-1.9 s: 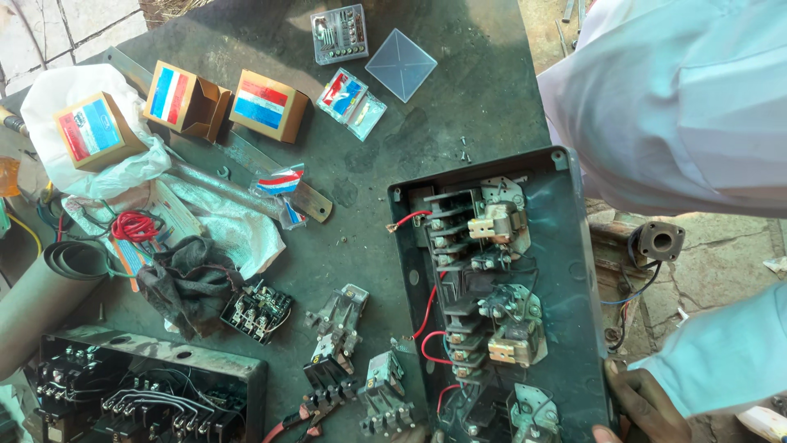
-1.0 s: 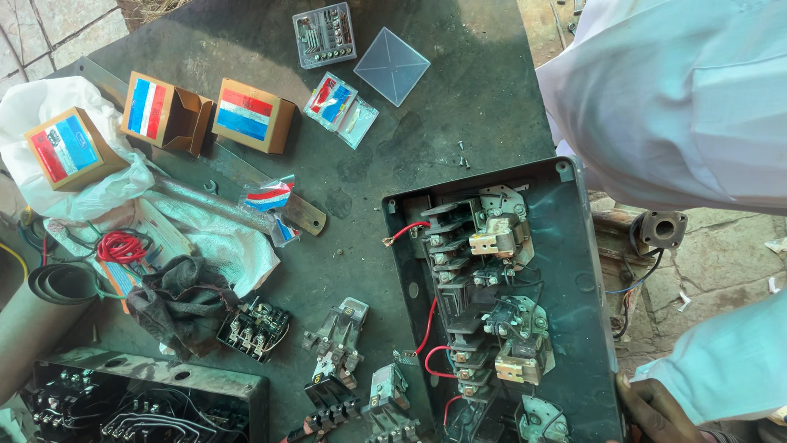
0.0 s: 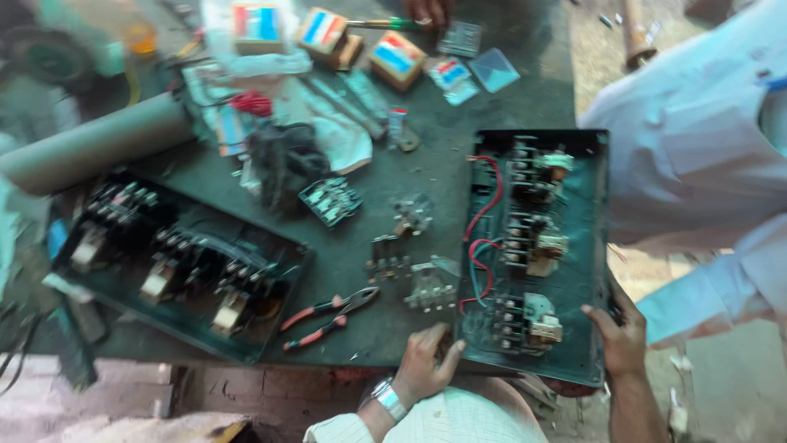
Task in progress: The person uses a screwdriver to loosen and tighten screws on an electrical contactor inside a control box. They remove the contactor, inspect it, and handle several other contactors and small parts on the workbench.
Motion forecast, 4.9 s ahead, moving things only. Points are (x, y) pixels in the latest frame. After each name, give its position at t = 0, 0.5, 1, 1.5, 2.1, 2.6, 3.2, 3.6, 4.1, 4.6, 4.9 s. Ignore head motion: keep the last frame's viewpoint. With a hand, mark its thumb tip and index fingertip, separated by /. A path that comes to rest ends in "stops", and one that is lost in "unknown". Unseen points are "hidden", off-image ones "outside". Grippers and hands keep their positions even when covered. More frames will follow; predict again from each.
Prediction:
black control box with red wires: (536, 252) (521, 260) (516, 259) (522, 263) (523, 261) (523, 263) (523, 259) (521, 258) (518, 258) (516, 258) (517, 251)
left hand: (461, 343)/(450, 336) (449, 357)/(444, 349) (454, 357)/(446, 356) (461, 358)/(450, 357) (465, 358)/(454, 354) (464, 361)/(453, 354) (465, 358)/(453, 352) (464, 358)/(451, 350) (462, 359)/(449, 352) (457, 359)/(447, 352) (425, 354)/(415, 373)
right hand: (588, 307)/(600, 270) (582, 313)/(586, 273) (578, 302)/(584, 267) (580, 303)/(583, 264) (579, 300)/(584, 264) (579, 303)/(583, 266) (578, 300)/(584, 265) stops

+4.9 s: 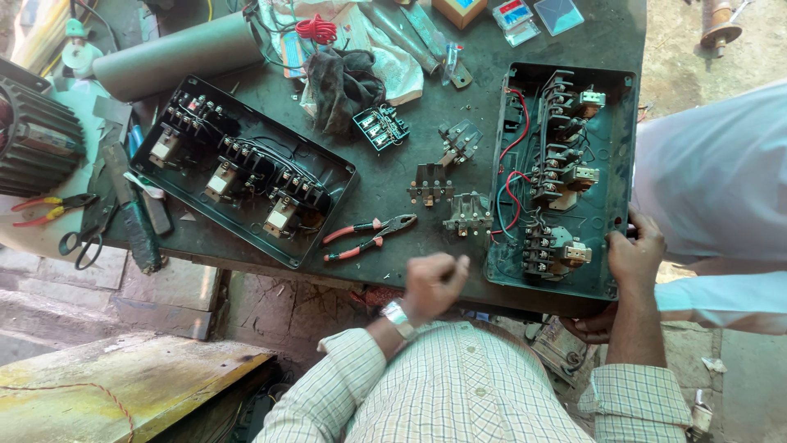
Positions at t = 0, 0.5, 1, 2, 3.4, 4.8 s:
dark grey contactor contact block: (430, 183) (430, 186) (407, 183) (436, 251) (433, 280) (400, 289)
left hand: (462, 253)/(450, 271) (423, 194)/(425, 157) (422, 186)/(427, 168) (442, 284)/(453, 238) (444, 320)/(451, 271) (400, 320)/(404, 274)
right hand: (613, 234)/(624, 201) (616, 233)/(628, 200) (619, 233)/(632, 203) (477, 267)/(463, 259) (457, 297)/(451, 301) (410, 294)/(413, 303)

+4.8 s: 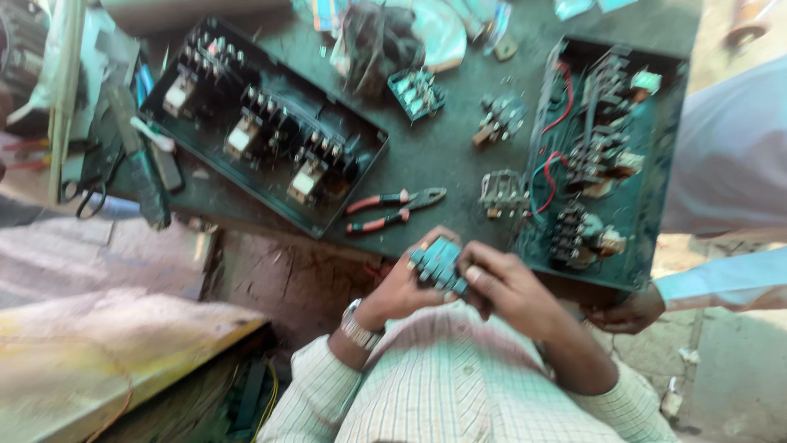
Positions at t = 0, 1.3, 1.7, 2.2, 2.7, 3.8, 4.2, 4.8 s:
dark grey contactor contact block: (440, 266) (405, 263) (465, 260) (478, 241) (390, 218) (351, 222) (330, 172) (351, 180)
left hand: (457, 299)/(458, 251) (416, 290)/(430, 247) (480, 293)/(483, 252) (490, 274)/(492, 232) (396, 248)/(419, 212) (342, 242)/(385, 221) (327, 193)/(360, 172) (356, 202)/(365, 163)
right hand: (466, 272)/(466, 282) (431, 275)/(428, 283) (499, 271)/(493, 278) (512, 248)/(506, 262) (416, 236)/(412, 244) (389, 239)/(393, 249) (420, 189)/(421, 194) (394, 178)/(395, 166)

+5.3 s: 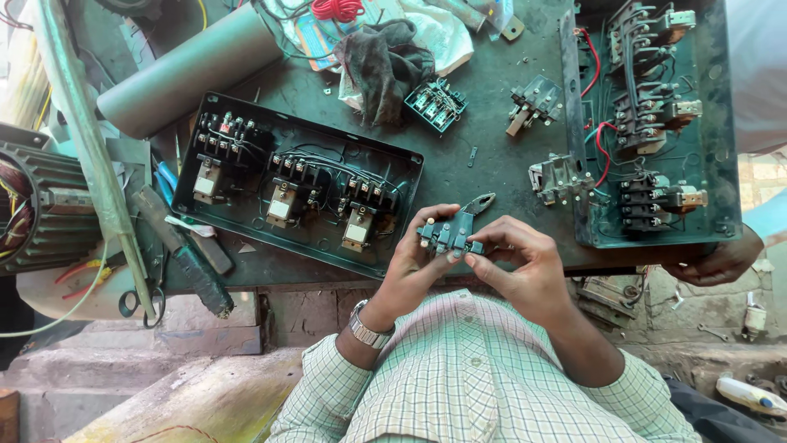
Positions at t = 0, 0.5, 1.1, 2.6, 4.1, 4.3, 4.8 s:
dark grey contactor contact block: (450, 236) (473, 258) (479, 263) (491, 314) (490, 302) (494, 302) (490, 297)
left hand: (460, 257)/(455, 208) (479, 279)/(484, 228) (484, 287)/(485, 230) (482, 341)/(494, 311) (484, 315)/(497, 284) (490, 315)/(503, 284) (487, 309)/(497, 277)
right hand: (472, 261)/(469, 242) (495, 259)/(489, 256) (499, 273)/(484, 266) (513, 326)/(512, 326) (521, 316)/(522, 302) (527, 313)/(526, 301) (520, 309)/(521, 294)

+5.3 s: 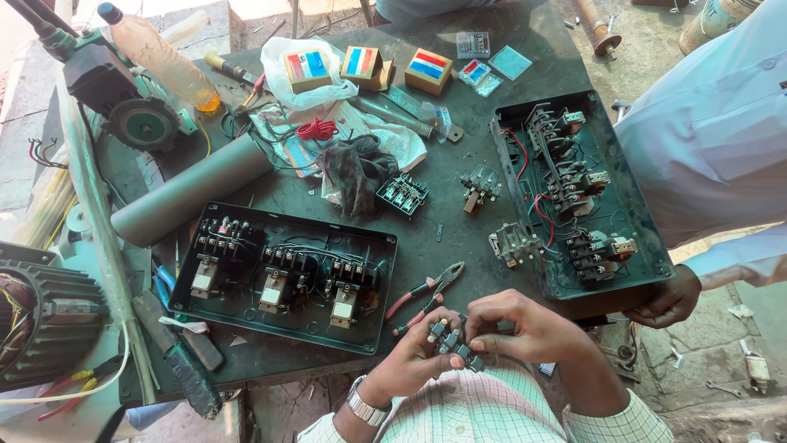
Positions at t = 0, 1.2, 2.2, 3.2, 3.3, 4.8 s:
dark grey contactor contact block: (455, 345) (452, 351) (424, 311) (429, 318) (429, 319) (427, 336)
small metal contact strip: hidden hidden (450, 268) (436, 243) stops
left hand: (459, 362)/(460, 327) (457, 370)/(458, 340) (430, 329)/(424, 304) (416, 317)/(423, 299) (417, 317)/(423, 300) (406, 322)/(413, 308)
right hand: (472, 353)/(478, 342) (471, 358)/(481, 345) (449, 266)/(449, 262) (437, 313)/(433, 308) (436, 315)/(431, 309) (443, 297)/(436, 293)

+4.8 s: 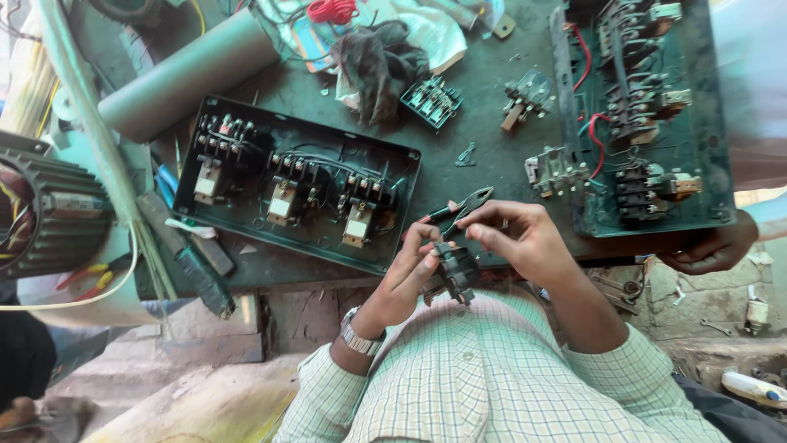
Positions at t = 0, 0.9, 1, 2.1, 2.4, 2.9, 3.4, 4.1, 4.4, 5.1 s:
dark grey contactor contact block: (453, 271) (456, 273) (458, 274) (463, 299) (456, 293) (423, 296) (443, 277) (445, 238) (460, 241) (457, 257)
left hand: (431, 254)/(440, 239) (438, 246)/(448, 248) (440, 249)/(449, 250) (435, 268)/(448, 268) (438, 265)/(452, 264) (402, 260)/(422, 259) (414, 248)/(433, 242) (449, 255)/(440, 218) (462, 267)/(446, 216) (465, 278)/(457, 224)
right hand: (475, 229)/(466, 223) (467, 252)/(462, 246) (468, 253)/(464, 249) (472, 278)/(478, 269) (468, 278)/(472, 266) (500, 255)/(513, 252) (469, 183)/(474, 169) (477, 255)/(470, 225) (480, 269)/(476, 237) (479, 290)/(477, 262)

